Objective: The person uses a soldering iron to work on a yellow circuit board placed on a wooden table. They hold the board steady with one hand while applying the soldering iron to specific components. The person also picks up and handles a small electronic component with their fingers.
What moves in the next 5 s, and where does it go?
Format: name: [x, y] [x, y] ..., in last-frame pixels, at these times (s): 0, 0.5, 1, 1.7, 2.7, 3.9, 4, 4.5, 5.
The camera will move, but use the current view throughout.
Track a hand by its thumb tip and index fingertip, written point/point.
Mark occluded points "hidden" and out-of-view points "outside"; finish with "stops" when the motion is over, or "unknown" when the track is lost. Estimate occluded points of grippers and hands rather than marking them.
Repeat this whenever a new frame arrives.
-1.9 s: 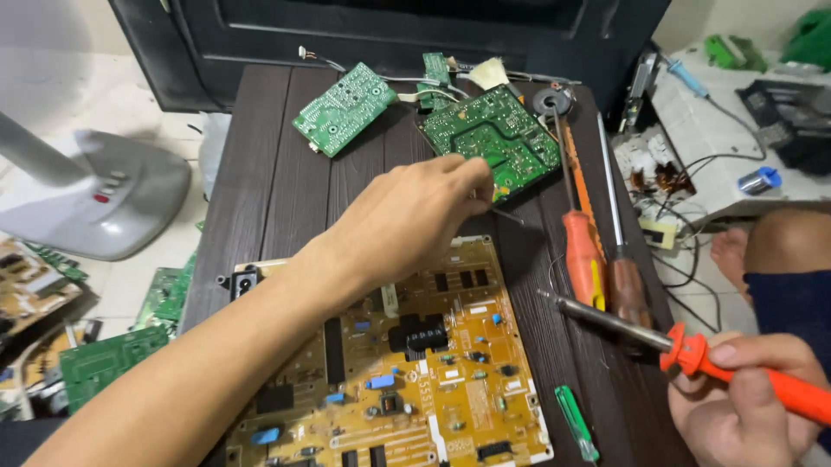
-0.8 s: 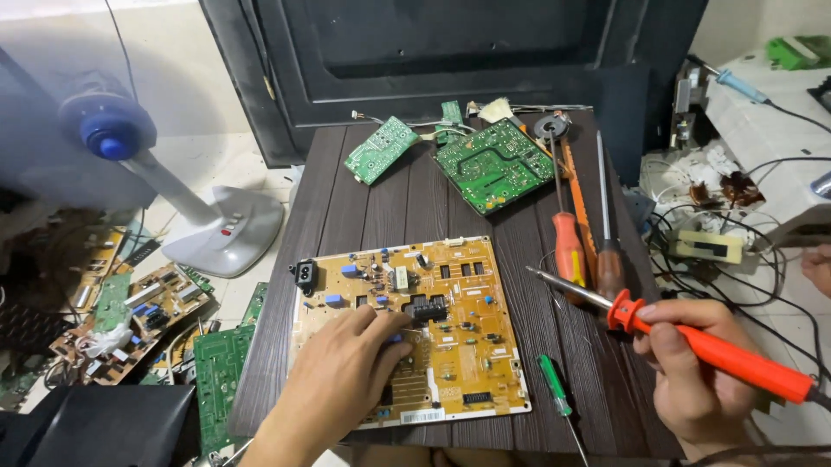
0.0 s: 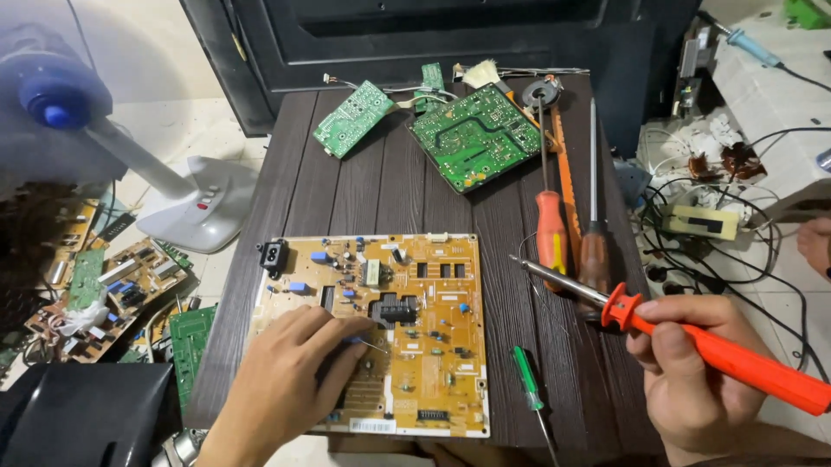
orange soldering iron: [656, 323] [641, 331] [629, 337] [614, 339] [644, 348] [614, 369] [615, 370] [610, 370] [606, 370]
piece of solder wire: [371, 345] hidden hidden hidden hidden [453, 306] [454, 306] [460, 313] [461, 317]
left hand: [362, 343]/[368, 326] [382, 283]/[382, 281] [474, 119]/[432, 113] [547, 79]/[564, 82] [413, 271]/[421, 268] [440, 301]/[451, 296] [441, 302]/[452, 295] [448, 303]/[454, 301] [454, 304]/[455, 299]
right hand: [670, 322]/[651, 313] [650, 336]/[637, 318] [618, 331]/[625, 332] [615, 361]/[595, 333] [646, 347]/[649, 360] [640, 393]/[626, 382] [642, 392]/[629, 383] [632, 394]/[615, 380] [630, 393]/[615, 379]

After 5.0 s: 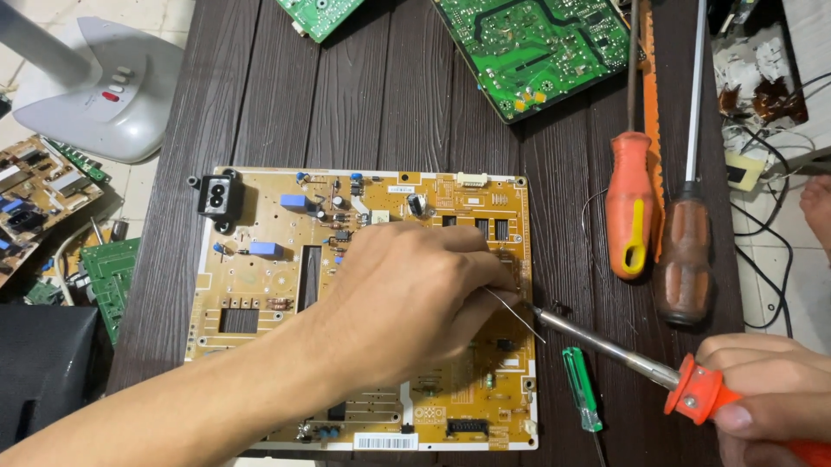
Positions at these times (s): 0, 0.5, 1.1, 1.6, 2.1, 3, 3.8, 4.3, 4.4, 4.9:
orange soldering iron: [712, 400] [712, 396] [716, 400] [739, 406] [736, 400] [752, 392] [755, 396] [742, 394] [745, 394] [751, 392]
piece of solder wire: [515, 315] [516, 313] [517, 316] [518, 316] [519, 316] [543, 268] [508, 280] [507, 288] [506, 289] [503, 297]
left hand: [508, 297]/[505, 285] [507, 294]/[508, 285] [509, 294]/[505, 286] [510, 295]/[501, 288] [509, 295]/[507, 286] [495, 279]/[517, 257] [458, 231]/[438, 262] [468, 245]/[441, 286] [471, 248]/[441, 287] [479, 254]/[445, 295]
right hand: [751, 439]/[726, 415] [757, 426]/[721, 407] [725, 399]/[727, 425] [766, 438]/[725, 424] [743, 408]/[721, 420] [739, 397]/[760, 419] [754, 413]/[771, 423] [767, 412]/[740, 411] [776, 412]/[735, 414] [778, 413]/[733, 410]

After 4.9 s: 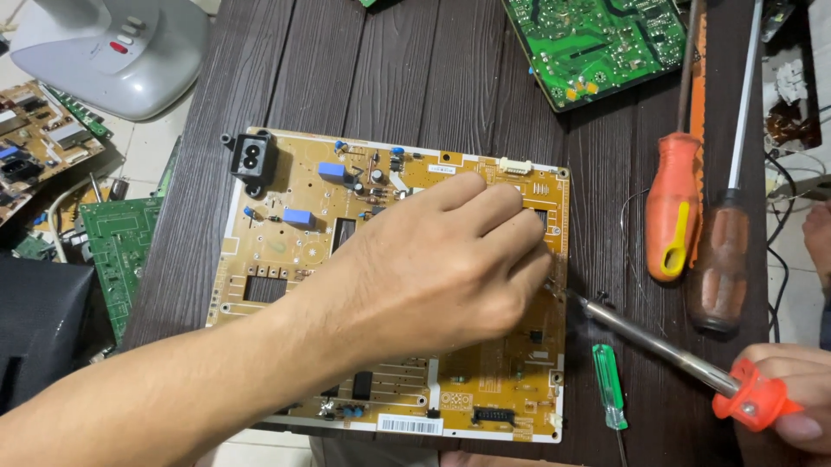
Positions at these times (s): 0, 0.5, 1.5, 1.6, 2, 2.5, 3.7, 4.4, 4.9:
orange soldering iron: [766, 402] [766, 399] [773, 399] [776, 400] [781, 401] [784, 402] [775, 404] [765, 410] [760, 409]
piece of solder wire: [557, 287] hidden hidden hidden hidden hidden [554, 318] [566, 324] [572, 334]
left hand: [534, 240]/[493, 280] [535, 244]/[496, 284] [529, 250]/[497, 289] [530, 254]/[499, 290] [533, 252]/[502, 290] [527, 244]/[498, 286] [525, 302]/[519, 300] [546, 296]/[511, 302] [530, 281]/[523, 285]
right hand: [797, 425]/[743, 419] [777, 413]/[746, 418] [755, 404]/[744, 410] [756, 402]/[755, 412] [767, 406]/[754, 412] [766, 404]/[759, 412] [800, 429]/[761, 426] [809, 436]/[797, 438] [798, 422]/[763, 409]

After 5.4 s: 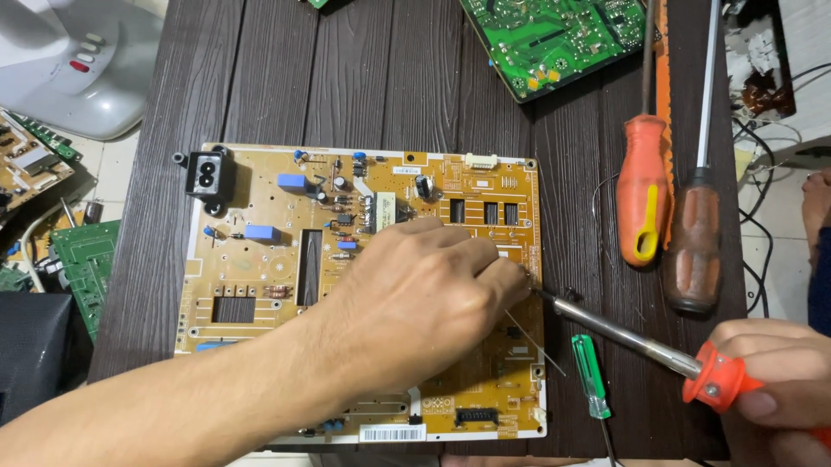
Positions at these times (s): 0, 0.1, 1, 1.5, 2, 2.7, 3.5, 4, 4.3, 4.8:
orange soldering iron: [727, 384] [727, 384] [727, 383] [728, 381] [726, 380] [734, 384] [738, 382] [730, 379] [750, 377] [774, 371]
left hand: [512, 284]/[481, 294] [501, 282]/[480, 294] [493, 282]/[481, 291] [496, 282]/[482, 290] [491, 284]/[478, 292] stops
right hand: [776, 412]/[755, 404] [768, 409]/[754, 404] [764, 395]/[740, 395] [773, 405]/[753, 400] [776, 414]/[751, 400] [797, 425]/[735, 409] [804, 429]/[740, 401] [790, 420]/[744, 402] [764, 383]/[745, 402] [779, 374]/[771, 395]

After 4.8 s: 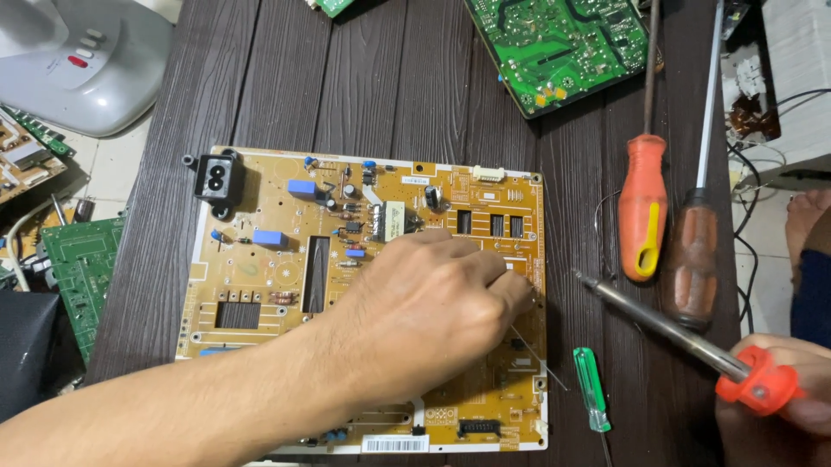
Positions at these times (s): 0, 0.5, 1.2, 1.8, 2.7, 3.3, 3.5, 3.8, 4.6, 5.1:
orange soldering iron: [767, 388] [782, 391] [801, 386] outside outside outside outside outside [823, 426] [799, 419]
piece of solder wire: [539, 357] [527, 356] [584, 325] [536, 169] [440, 38] hidden hidden hidden hidden hidden
small green circuit board: [332, 6] [332, 6] [332, 6] [332, 6] [332, 6] outside outside [353, 9] stops
left hand: [494, 300]/[484, 305] [507, 305]/[494, 303] [537, 320]/[568, 291] [494, 180]/[481, 177] [413, 55]/[418, 66] [386, 5]/outside [377, 17]/outside [371, 83]/[301, 22] [456, 210]/[458, 205] [463, 210]/[459, 199]
right hand: [773, 391]/[764, 411] [783, 410]/[812, 422] [825, 420]/[805, 396] outside/[825, 389] outside outside/[818, 422] [821, 440]/[799, 406] [821, 450]/[803, 416] [804, 441]/[786, 402] [791, 435]/[771, 396]

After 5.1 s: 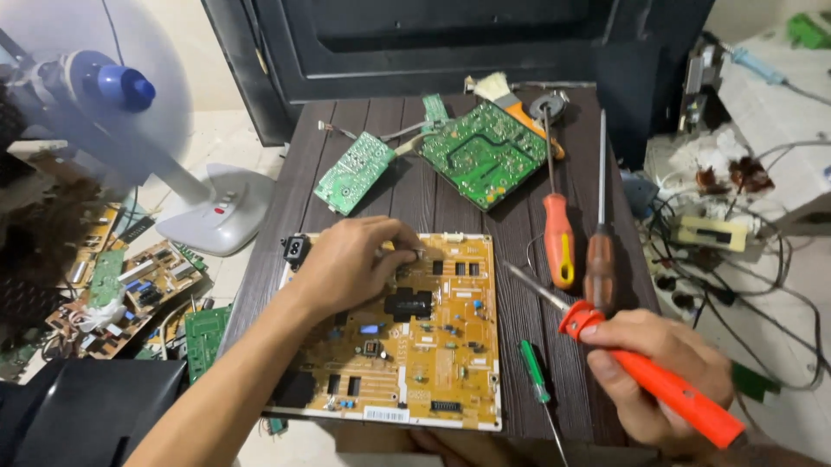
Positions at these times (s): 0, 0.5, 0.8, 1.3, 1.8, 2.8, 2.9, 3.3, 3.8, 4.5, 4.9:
orange soldering iron: [608, 341] [614, 343] [627, 357] [629, 329] [618, 327] [612, 335] [611, 338] [609, 339] [613, 326] [616, 320] [599, 322]
round metal disc: [547, 108] [547, 108] [547, 108] [547, 108] [547, 108] [547, 108] [547, 108] [547, 108] [556, 104] [570, 98] [562, 104]
left hand: [414, 250]/[415, 245] [410, 221]/[412, 215] [508, 129]/[495, 137] [560, 90]/[566, 87] [553, 84]/[556, 85] [544, 139]/[549, 121] [538, 158]/[544, 138] [518, 193]/[529, 172] [592, 113]/[547, 93] [580, 82]/[594, 80] [572, 81]/[573, 85]
right hand: [601, 350]/[593, 331] [600, 356]/[586, 335] [608, 368]/[589, 348] [627, 336]/[598, 341] [617, 325]/[596, 337] [589, 338]/[590, 335] [589, 340]/[588, 334] [586, 343]/[582, 336] [611, 331]/[589, 338] [651, 321]/[597, 341] [623, 322]/[599, 348]

